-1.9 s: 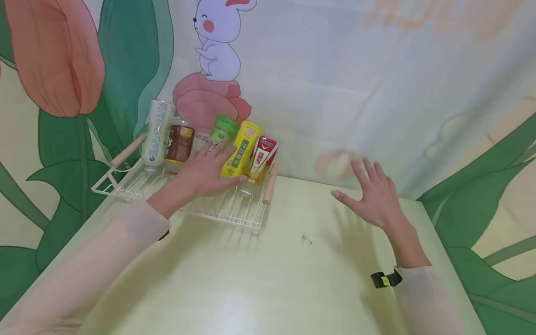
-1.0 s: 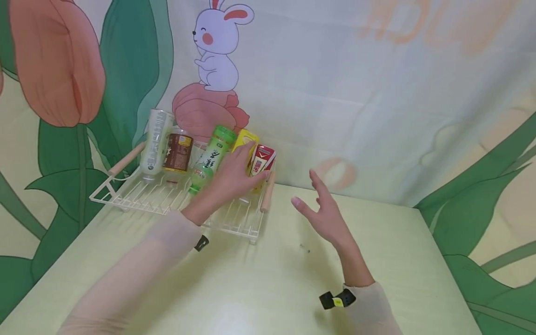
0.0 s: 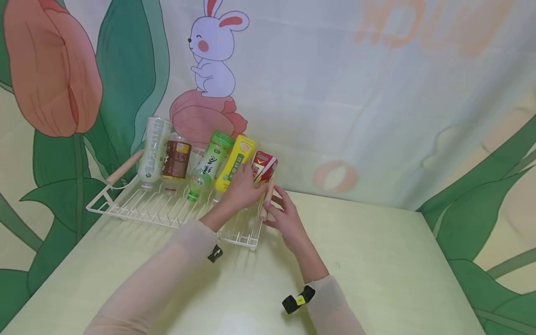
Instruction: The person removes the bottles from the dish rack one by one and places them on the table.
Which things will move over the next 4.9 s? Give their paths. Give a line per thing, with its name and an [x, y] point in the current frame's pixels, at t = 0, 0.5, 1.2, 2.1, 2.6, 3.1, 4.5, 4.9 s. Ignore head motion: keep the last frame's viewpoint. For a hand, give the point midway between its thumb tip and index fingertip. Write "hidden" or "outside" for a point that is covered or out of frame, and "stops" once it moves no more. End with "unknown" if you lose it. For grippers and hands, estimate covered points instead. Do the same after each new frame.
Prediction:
right hand: [269, 191] [269, 191] [269, 191] [269, 191] [268, 191] [268, 191] [271, 194] [289, 177]

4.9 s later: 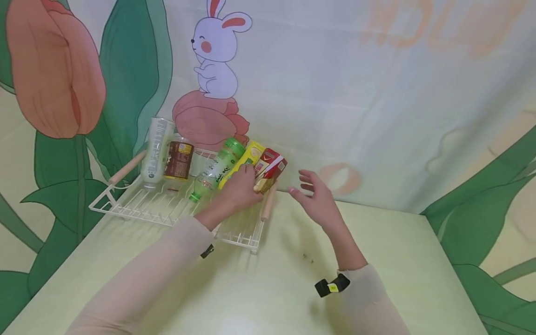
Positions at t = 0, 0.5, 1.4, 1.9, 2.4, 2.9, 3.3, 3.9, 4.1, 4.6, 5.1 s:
red-labeled tea bottle: [268, 171] [282, 181] [296, 201] [319, 198] [444, 211] [465, 223] [455, 229] [445, 229] [442, 225] [438, 225] [441, 221]
yellow bottle: [242, 164] [242, 164] [242, 164] [242, 164] [242, 164] [253, 170] stops
left hand: [259, 182] [272, 184] [287, 199] [291, 192] [249, 175] [242, 175] [243, 174] [245, 178] stops
right hand: [291, 179] [289, 181] [296, 199] [325, 197] [390, 209] [424, 214] [424, 224] [419, 230] [418, 230] [414, 238] [411, 245]

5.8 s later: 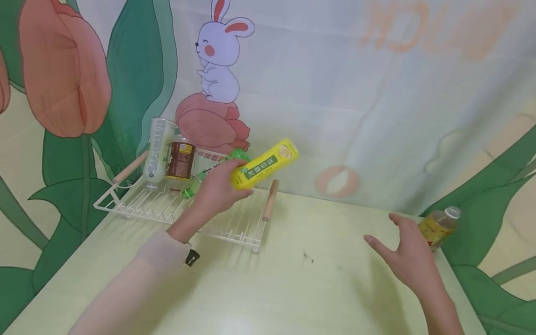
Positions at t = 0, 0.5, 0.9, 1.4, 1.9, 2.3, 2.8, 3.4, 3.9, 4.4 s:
yellow bottle: [261, 167] [290, 181] [293, 196] [295, 201] [307, 195] [348, 183] [395, 180] [400, 198] [396, 207] [400, 213]
green tea bottle: [209, 171] [209, 171] [209, 171] [209, 171] [209, 171] [209, 171] [220, 167] stops
left hand: [251, 177] [272, 187] [278, 198] [286, 202] [278, 192] [249, 171] [219, 165] [214, 173] [215, 177] [215, 178]
right hand: [369, 220] [324, 193] [307, 196] [309, 201] [322, 199] [353, 193] [383, 189] [388, 203] [386, 214] [389, 216]

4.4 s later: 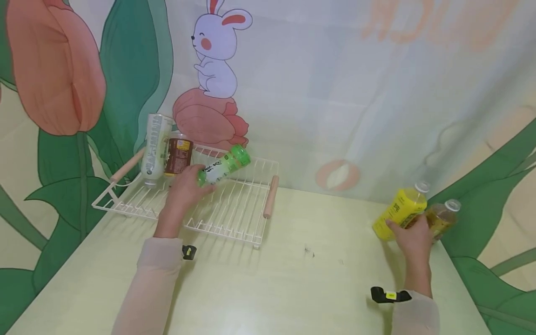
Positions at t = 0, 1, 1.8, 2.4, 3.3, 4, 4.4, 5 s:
yellow bottle: [401, 211] [404, 213] [424, 219] stops
green tea bottle: [219, 168] [220, 174] [233, 157] [268, 172] [292, 197] [296, 207] [297, 208] [331, 200]
left hand: [214, 175] [214, 179] [226, 166] [257, 179] [281, 196] [287, 204] [289, 203] [261, 180]
right hand: [388, 211] [389, 217] [427, 198] [362, 178] [305, 195] [296, 205] [299, 204] [330, 199]

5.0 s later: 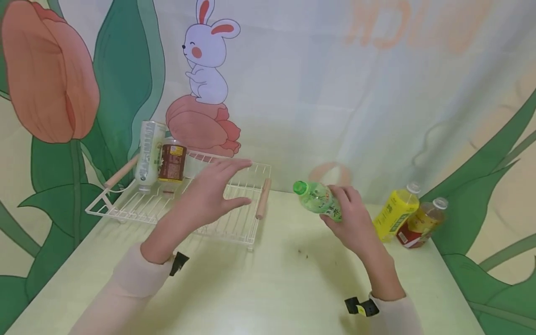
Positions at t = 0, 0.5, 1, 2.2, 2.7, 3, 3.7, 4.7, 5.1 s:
green tea bottle: [321, 200] [362, 206] [359, 211] [359, 212] [374, 206] stops
brown-labeled bottle: [172, 163] [172, 163] [172, 162] [173, 163] [174, 164] [177, 163] [208, 160] [290, 219] [288, 221]
left hand: [252, 182] [198, 164] [189, 167] [180, 172] [180, 173] [182, 175] [210, 168] [281, 216] [281, 219]
right hand: [320, 200] [352, 204] [358, 207] [360, 214] [376, 210] [383, 203] [366, 192] [292, 217] [290, 220]

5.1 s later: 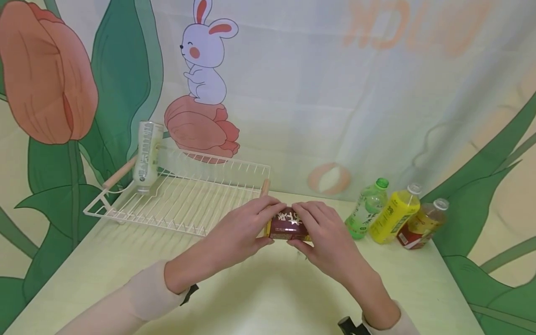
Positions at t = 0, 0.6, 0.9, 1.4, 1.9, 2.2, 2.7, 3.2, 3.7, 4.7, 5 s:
brown-labeled bottle: [285, 223] [288, 227] [287, 233] [305, 219] [319, 211] [326, 198] [331, 205] [334, 215] stops
left hand: [279, 220] [281, 222] [284, 228] [248, 197] [174, 157] [157, 158] [162, 162] [160, 161] [159, 166] [162, 169] [164, 166]
right hand: [288, 221] [289, 224] [290, 227] [304, 218] [317, 210] [324, 200] [327, 204] [332, 212] [331, 213] [329, 217] [331, 220]

